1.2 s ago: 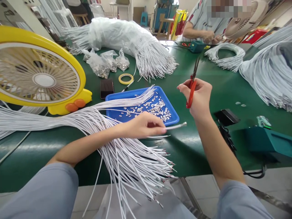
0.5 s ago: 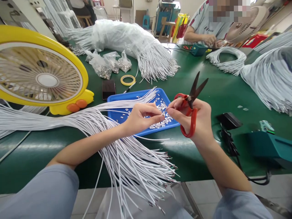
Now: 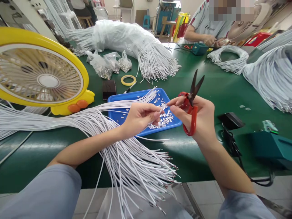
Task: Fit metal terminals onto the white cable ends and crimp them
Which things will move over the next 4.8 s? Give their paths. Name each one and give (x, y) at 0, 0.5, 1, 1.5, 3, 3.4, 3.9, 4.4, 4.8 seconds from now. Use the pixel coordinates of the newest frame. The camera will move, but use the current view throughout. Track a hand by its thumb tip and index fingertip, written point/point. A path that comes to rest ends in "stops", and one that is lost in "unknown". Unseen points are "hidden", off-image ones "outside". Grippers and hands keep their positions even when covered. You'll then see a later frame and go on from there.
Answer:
red-handled scissors: (191, 101) (191, 104) (192, 108) (192, 104) (166, 111) (169, 111) (186, 102) stops
white cable: (162, 110) (163, 116) (164, 116) (162, 113) (153, 107) (153, 105) (163, 115) (162, 114) (163, 116)
left hand: (165, 113)/(164, 116) (166, 116)/(167, 123) (170, 122)/(165, 122) (165, 114)/(164, 118) (156, 108)/(159, 113) (156, 104)/(155, 111) (165, 118)/(163, 123) (166, 117)/(163, 121) (171, 120)/(162, 123)
right hand: (169, 106)/(176, 109) (165, 112)/(177, 113) (166, 113)/(179, 115) (169, 107)/(178, 112) (159, 116)/(171, 116) (160, 117)/(175, 117) (165, 111)/(173, 110) (163, 112)/(172, 113) (166, 111)/(171, 111)

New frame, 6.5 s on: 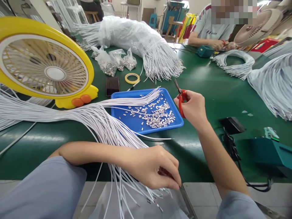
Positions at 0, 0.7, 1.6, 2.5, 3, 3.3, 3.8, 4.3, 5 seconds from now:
red-handled scissors: (181, 96) (188, 95) (194, 93) (200, 120) (202, 122) (199, 108) (199, 104) (186, 108) (169, 112)
white cable: hidden (159, 110) (149, 107) (169, 111) (167, 110) (166, 109) (168, 110) (162, 107) (160, 106)
left hand: (180, 191)/(177, 192) (156, 118)/(157, 118) (149, 110)/(148, 111) (152, 117)/(165, 115) (165, 113)/(165, 114) (166, 114)/(165, 115) (172, 117)/(167, 116) (165, 107)/(164, 109) (163, 106)/(164, 106)
right hand: (176, 100)/(176, 99) (179, 98)/(182, 99) (182, 95)/(185, 97) (184, 100)/(178, 101) (176, 106)/(173, 108) (176, 108)/(177, 110) (171, 111)/(177, 110) (167, 111)/(170, 114) (161, 115)/(171, 115)

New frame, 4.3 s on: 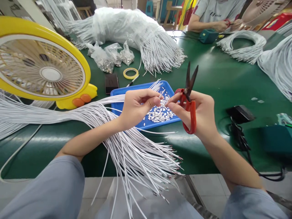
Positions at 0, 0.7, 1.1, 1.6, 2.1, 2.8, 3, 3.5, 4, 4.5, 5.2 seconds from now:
red-handled scissors: (188, 97) (171, 104) (170, 104) (173, 103) (199, 96) (199, 97) (199, 96) (197, 95) (187, 107) (192, 99) (189, 94)
white cable: (162, 99) (159, 98) (159, 99) (158, 95) (168, 105) (167, 105) (167, 105) (167, 104) (165, 107) (163, 102) (166, 103)
left hand: (164, 98)/(164, 101) (163, 97)/(164, 98) (162, 99)/(163, 103) (160, 94)/(160, 97) (172, 112)/(169, 108) (173, 106)/(168, 112) (172, 106)/(168, 113) (174, 112)/(168, 109) (174, 111)/(164, 110) (167, 101)/(164, 104) (166, 105)/(164, 107)
right hand: (168, 102)/(171, 106) (162, 108)/(173, 107) (162, 109)/(172, 107) (163, 108)/(175, 107) (171, 104)/(182, 104) (170, 103)/(183, 106) (170, 103)/(182, 106) (170, 102)/(181, 105) (163, 108)/(176, 108) (170, 102)/(177, 106) (167, 102)/(176, 103)

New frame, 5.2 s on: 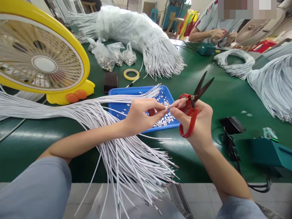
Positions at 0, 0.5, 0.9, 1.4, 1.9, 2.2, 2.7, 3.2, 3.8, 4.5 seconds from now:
red-handled scissors: (193, 103) (187, 112) (177, 97) (189, 99) (230, 97) (243, 90) (253, 90) (237, 87) (240, 87) (210, 97)
white cable: (167, 109) (164, 107) (166, 106) (174, 145) (163, 139) (163, 139) (163, 139) (163, 139) hidden hidden
white cable: hidden hidden hidden hidden hidden hidden (137, 94) (165, 104) (180, 97) (176, 100)
left hand: (168, 112)/(166, 113) (164, 105)/(160, 110) (168, 107)/(165, 111) (177, 143)/(177, 138) (162, 128)/(163, 129) (136, 101)/(135, 96) (137, 101)/(135, 95) (162, 102)/(158, 108) (179, 101)/(176, 109) (175, 102)/(174, 106)
right hand: (170, 108)/(179, 110) (167, 116)/(175, 116) (170, 99)/(171, 99) (176, 96)/(178, 98) (202, 91)/(206, 98) (207, 91)/(212, 99) (210, 94)/(216, 103) (206, 89)/(210, 95) (197, 91)/(200, 94) (177, 101)/(191, 104)

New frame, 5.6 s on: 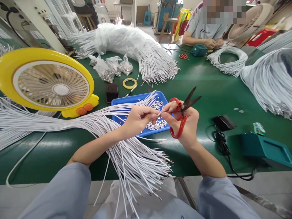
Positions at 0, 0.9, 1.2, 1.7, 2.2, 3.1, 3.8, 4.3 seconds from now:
red-handled scissors: (182, 109) (186, 107) (188, 111) (179, 115) (177, 110) (161, 111) (174, 106) (180, 108)
white cable: (159, 114) (154, 110) (158, 114) (158, 116) (156, 108) (152, 107) (150, 103) (159, 113)
left hand: (161, 113)/(160, 120) (157, 112)/(155, 115) (162, 120)/(155, 121) (165, 121)/(155, 119) (158, 111)/(159, 111) (153, 108)/(158, 108) (152, 103)/(151, 106) (163, 116)/(159, 117)
right hand: (160, 114)/(169, 114) (168, 107)/(172, 109) (166, 112)/(171, 113) (160, 117)/(166, 116) (165, 109)/(171, 110) (155, 116)/(166, 115) (161, 108)/(169, 110) (159, 113)/(169, 113)

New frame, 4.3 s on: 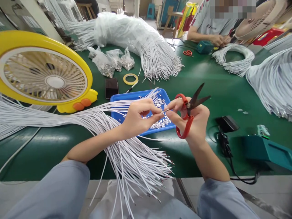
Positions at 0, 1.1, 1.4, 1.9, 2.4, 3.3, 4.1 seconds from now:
red-handled scissors: (189, 108) (192, 105) (186, 112) (181, 106) (176, 97) (181, 94) (182, 95)
white cable: (163, 112) (163, 111) (163, 112) (155, 110) (161, 114) (164, 138) (159, 138)
left hand: (169, 116)/(163, 117) (169, 116)/(161, 115) (169, 115)/(158, 115) (159, 111)/(156, 115) (163, 118)/(165, 119) (167, 136)/(167, 138) (142, 115)/(143, 117)
right hand: (164, 112)/(175, 113) (170, 107)/(175, 111) (162, 112)/(170, 111) (172, 103)/(171, 102) (174, 102)/(175, 102) (174, 98)/(178, 99) (177, 98)/(181, 101)

